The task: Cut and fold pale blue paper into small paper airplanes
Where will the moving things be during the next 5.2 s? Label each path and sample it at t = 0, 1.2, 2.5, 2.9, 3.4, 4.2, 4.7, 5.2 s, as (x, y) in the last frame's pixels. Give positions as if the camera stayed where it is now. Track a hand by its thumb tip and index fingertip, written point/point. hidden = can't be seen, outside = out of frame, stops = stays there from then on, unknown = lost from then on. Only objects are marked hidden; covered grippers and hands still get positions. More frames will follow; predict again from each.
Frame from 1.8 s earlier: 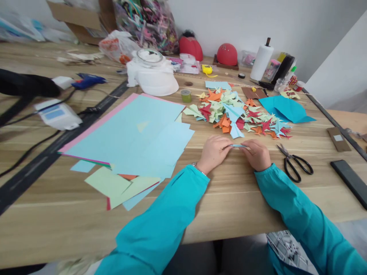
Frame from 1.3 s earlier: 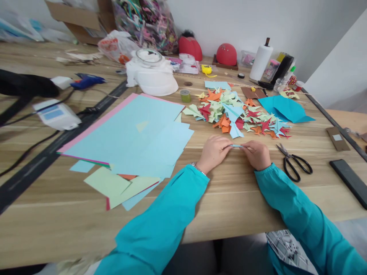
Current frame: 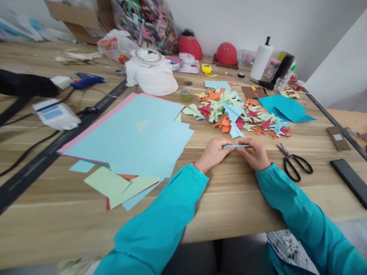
left hand: (235, 147)/(235, 148) (237, 152)/(238, 151) (239, 150)/(238, 150) (240, 149)/(238, 151) (240, 148)/(237, 151) (239, 145)/(237, 148) (238, 143)/(239, 147) (236, 139)/(240, 145)
right hand: (238, 149)/(238, 144) (237, 149)/(236, 152) (239, 148)/(237, 151) (239, 149)/(237, 152) (239, 149)/(237, 152) (240, 149)/(237, 150) stops

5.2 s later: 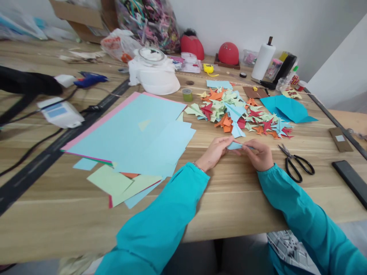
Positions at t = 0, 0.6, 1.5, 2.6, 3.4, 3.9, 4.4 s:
left hand: (238, 139)/(241, 145) (242, 146)/(242, 147) (242, 147)/(242, 149) (240, 141)/(241, 144) (241, 147)/(238, 143) (241, 148)/(237, 146) (238, 144)/(235, 143)

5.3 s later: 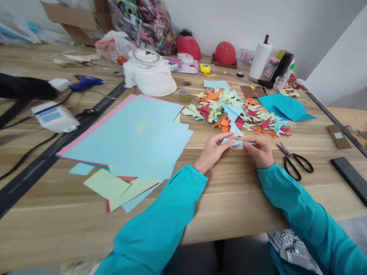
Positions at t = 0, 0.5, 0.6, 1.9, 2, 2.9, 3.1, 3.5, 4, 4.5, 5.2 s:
left hand: (237, 143)/(236, 135) (235, 142)/(234, 136) (234, 142)/(233, 135) (240, 149)/(239, 148) (240, 149)/(238, 148) (241, 148)/(232, 145) (239, 147)/(232, 145) (239, 145)/(233, 145) (238, 145)/(234, 144) (237, 144)/(234, 142) (240, 148)/(234, 141)
right hand: (242, 144)/(243, 142) (249, 138)/(249, 128) (245, 142)/(244, 128) (239, 147)/(241, 143) (239, 147)/(241, 142) (237, 149)/(240, 146) (237, 149)/(240, 145) (237, 149)/(240, 143) stops

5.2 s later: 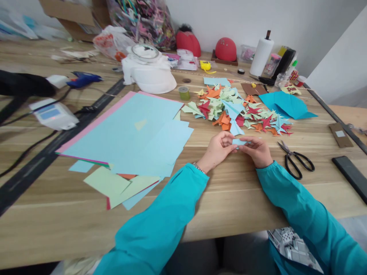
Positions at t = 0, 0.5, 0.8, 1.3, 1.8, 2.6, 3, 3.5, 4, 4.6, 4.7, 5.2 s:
pale blue folded paper airplane: (239, 142) (240, 142) (241, 140) (239, 142) (230, 134) (231, 139) (232, 140) (239, 135) (233, 136) stops
left hand: (240, 146)/(234, 139) (240, 145)/(235, 138) (238, 144)/(235, 137) (234, 148)/(238, 151) (233, 138)/(230, 136) (240, 147)/(234, 139) (241, 147)/(234, 139) (242, 148)/(240, 138) (241, 144)/(240, 141) (240, 141)/(239, 138) stops
right hand: (238, 149)/(239, 140) (241, 146)/(242, 138) (242, 144)/(244, 135) (237, 147)/(236, 139) (240, 150)/(241, 146) (238, 146)/(241, 144) (239, 147)/(243, 144) (245, 142)/(253, 141) (239, 146)/(241, 141) (240, 143)/(241, 141) stops

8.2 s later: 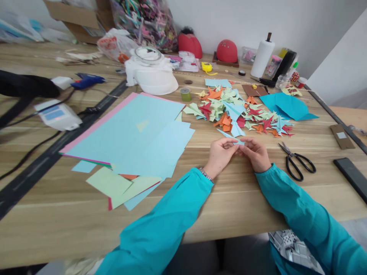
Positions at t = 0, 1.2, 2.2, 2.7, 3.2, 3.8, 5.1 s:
pale blue folded paper airplane: (234, 140) (235, 141) (237, 133) (235, 139) (234, 142) (235, 141) (246, 137)
left hand: (241, 145)/(239, 142) (241, 144)/(239, 142) (237, 136)/(235, 145) (234, 134)/(231, 136) (236, 135)/(233, 139) (233, 133)/(230, 139) (237, 137)/(236, 136)
right hand: (240, 146)/(240, 141) (241, 147)/(240, 140) (247, 143)/(248, 140) (245, 142)/(245, 138) (241, 145)/(243, 144) stops

